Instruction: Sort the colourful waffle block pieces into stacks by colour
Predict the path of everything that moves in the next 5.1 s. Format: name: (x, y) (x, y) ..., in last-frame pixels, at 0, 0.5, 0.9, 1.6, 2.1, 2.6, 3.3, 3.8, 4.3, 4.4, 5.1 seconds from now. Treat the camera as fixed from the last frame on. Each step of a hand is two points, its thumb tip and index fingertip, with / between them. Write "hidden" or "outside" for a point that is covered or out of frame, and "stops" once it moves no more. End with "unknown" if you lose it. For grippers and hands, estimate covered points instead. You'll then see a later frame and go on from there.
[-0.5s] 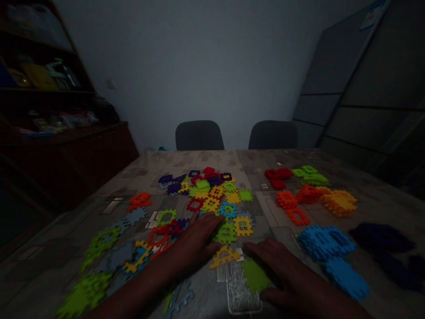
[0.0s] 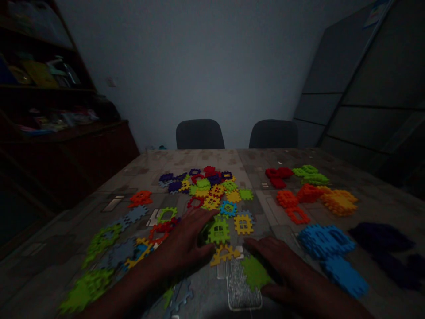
green window waffle square: (218, 231) (236, 291) (239, 296) stops
green cut-out waffle square: hidden (218, 226) (218, 226) (216, 230) (219, 236) (218, 231) (242, 283) (245, 291) (240, 290) (237, 293) hidden
green cut-out waffle square: hidden hidden hidden hidden hidden hidden (204, 240) (204, 240) (204, 240) (206, 243) (235, 280)
solid green waffle square: (256, 272) (255, 256) stops
left hand: (209, 244)/(217, 213) (227, 308)/(246, 270) (202, 249)/(213, 221) (194, 230)/(207, 238) (209, 243)/(225, 230) (215, 228)/(222, 224) (234, 265)/(248, 263) (238, 313)/(249, 275) (237, 304)/(241, 280) (222, 271)/(230, 252) (232, 301)/(241, 255)
right hand: (271, 295)/(245, 244) (264, 269)/(250, 235) (261, 266)/(249, 236) (263, 266)/(250, 238) (264, 267)/(249, 238) stops

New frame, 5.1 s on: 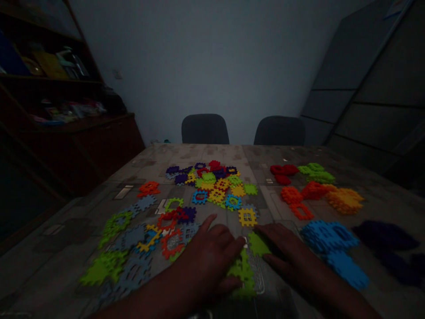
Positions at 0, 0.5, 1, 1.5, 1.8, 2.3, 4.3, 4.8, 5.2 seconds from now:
green cut-out waffle square: (239, 268) (247, 282) hidden hidden hidden hidden hidden hidden hidden
solid green waffle square: (250, 189) (250, 189) (250, 189) (251, 189) (266, 209) (265, 211) (358, 187) (339, 174) (322, 174)
left hand: (236, 286)/(245, 245) (241, 281)/(248, 262) (247, 286)/(247, 264) (251, 276)/(242, 272) (250, 273)/(245, 271) (243, 268)/(245, 268) unknown
right hand: (268, 256)/(255, 232) (268, 257)/(255, 231) (263, 205)/(251, 192) (251, 195)/(251, 189) (269, 203)/(262, 202) (269, 222)/(256, 196) (355, 194)/(349, 167) (341, 182)/(331, 158) (331, 181)/(317, 158)

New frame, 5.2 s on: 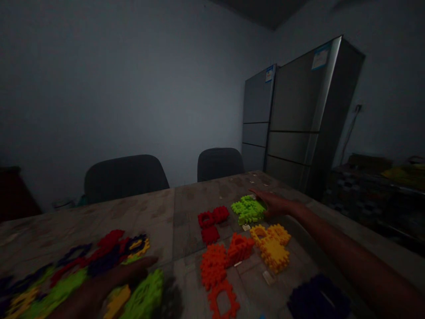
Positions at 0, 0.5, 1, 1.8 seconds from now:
green window waffle square: hidden (201, 216) (226, 194) (240, 205)
right hand: (266, 215)/(248, 190) (266, 210)/(255, 191) (273, 210)/(264, 199) (266, 210)/(262, 203)

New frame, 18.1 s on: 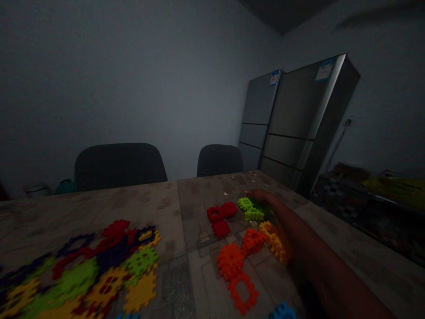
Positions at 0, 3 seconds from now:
right hand: (243, 196)/(244, 192) (264, 209)/(266, 208)

